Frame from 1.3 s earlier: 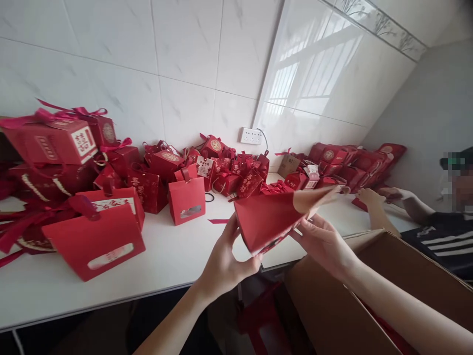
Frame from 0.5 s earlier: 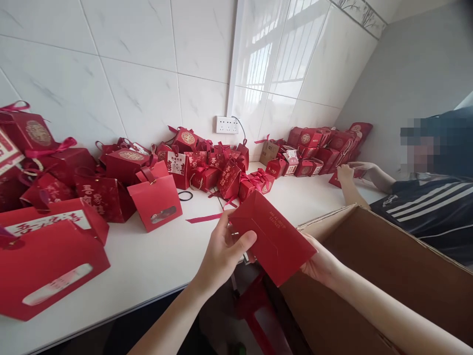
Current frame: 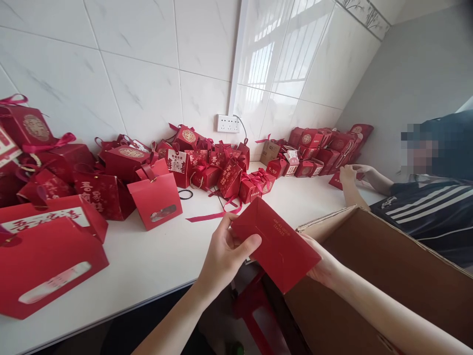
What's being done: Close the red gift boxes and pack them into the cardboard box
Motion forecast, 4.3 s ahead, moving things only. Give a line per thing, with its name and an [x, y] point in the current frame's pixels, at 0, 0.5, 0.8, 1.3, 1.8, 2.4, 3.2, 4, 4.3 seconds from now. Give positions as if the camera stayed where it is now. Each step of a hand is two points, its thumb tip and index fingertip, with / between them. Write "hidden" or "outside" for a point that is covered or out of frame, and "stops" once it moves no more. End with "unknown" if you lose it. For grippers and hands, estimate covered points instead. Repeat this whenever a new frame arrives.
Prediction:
red gift box with cartoon couple print: [275, 245] [269, 233] [273, 234] [297, 238] [317, 240] [324, 254] [331, 244] [355, 268] [421, 243]
left hand: [262, 233]/[250, 225] [242, 221]/[243, 223] [237, 223]/[255, 220] [271, 259]/[270, 213] [303, 230]/[294, 201] [322, 259]/[301, 210] [293, 215]/[297, 217] [305, 218]/[316, 228] [324, 268]/[332, 259]
right hand: [280, 234]/[274, 238] [295, 231]/[291, 233] [301, 236]/[295, 233] [323, 243]/[315, 246] [352, 249]/[335, 250] [351, 249]/[338, 251] [368, 251]/[359, 259] [408, 260]/[400, 262] outside/[472, 265]

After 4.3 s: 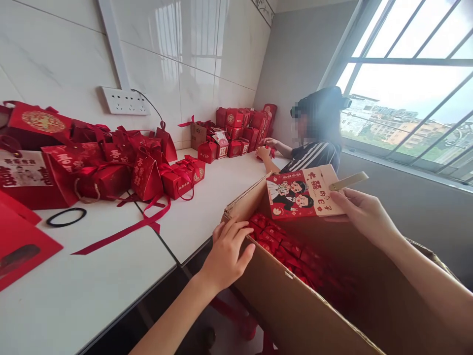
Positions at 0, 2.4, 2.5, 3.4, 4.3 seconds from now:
red gift box with oval window: [22, 247] [22, 247] [22, 247] [30, 259] [147, 249]
left hand: [248, 243]/[254, 231] [260, 254]/[259, 238] [254, 245]/[261, 236] outside [113, 220]/[118, 218]

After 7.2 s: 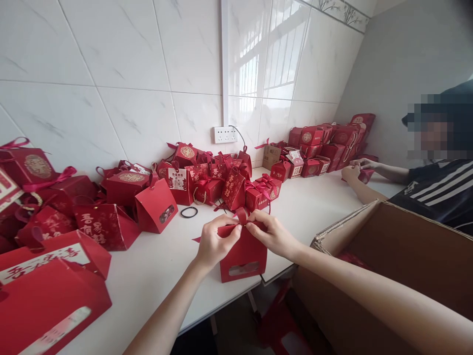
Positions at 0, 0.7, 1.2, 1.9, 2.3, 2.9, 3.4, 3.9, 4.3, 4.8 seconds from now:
red gift box with oval window: [243, 254] [243, 255] [244, 254] [244, 253] [245, 255] [244, 254] [243, 257] [246, 254] [243, 245] [255, 273]
left hand: [239, 226]/[241, 229] [240, 225]/[242, 229] [242, 226]/[242, 226] [239, 226]/[241, 227] [239, 226]/[239, 232] [236, 249]/[225, 226] [241, 228]/[240, 219] [241, 228]/[242, 228] [235, 260]/[213, 226] [250, 325]/[195, 262]
right hand: [249, 224]/[252, 231] [251, 225]/[250, 229] [251, 225]/[253, 230] [253, 225]/[252, 229] [250, 225]/[253, 232] [250, 227]/[252, 230] [252, 228]/[252, 230] [252, 226]/[252, 231] [260, 214]/[263, 220] [307, 224]/[295, 224]

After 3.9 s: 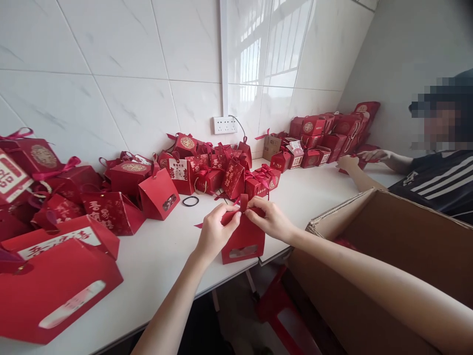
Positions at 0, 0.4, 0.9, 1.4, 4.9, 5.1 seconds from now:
red gift box with oval window: [243, 237] [240, 229] [249, 248] [316, 279] hidden hidden
left hand: [239, 213]/[239, 213] [233, 241]/[213, 212] [244, 287]/[195, 239] [264, 282]/[268, 243] unknown
right hand: [249, 211]/[249, 216] [256, 200]/[259, 205] [297, 204]/[288, 207] [323, 226]/[322, 241] unknown

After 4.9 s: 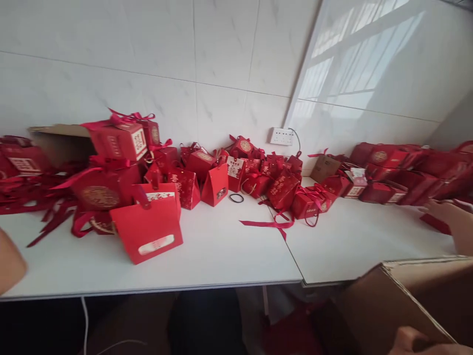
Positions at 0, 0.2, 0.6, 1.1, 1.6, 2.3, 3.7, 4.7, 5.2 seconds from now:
red gift box with oval window: [149, 230] [149, 230] [151, 230] [256, 237] [281, 239] [285, 245] [286, 247] stops

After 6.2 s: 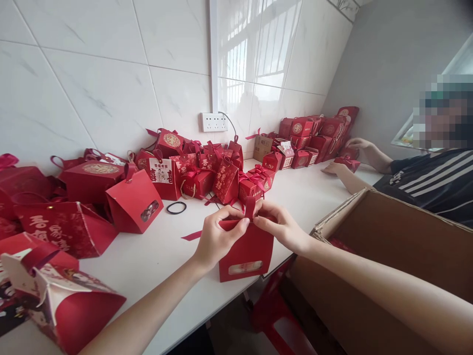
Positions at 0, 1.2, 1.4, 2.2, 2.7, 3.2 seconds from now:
red gift box with oval window: [245, 250] [244, 250] [245, 251] [246, 251] [250, 209] [248, 222]
left hand: [247, 219]/[245, 223] [246, 219]/[245, 223] [246, 218]/[245, 223] [243, 221]/[242, 227] [235, 234]/[222, 208] [232, 253]/[206, 217]
right hand: [251, 217]/[252, 220] [251, 223]/[253, 224] [251, 224]/[254, 224] [253, 225]/[255, 228] [276, 184]/[275, 187] [269, 190]/[266, 184]

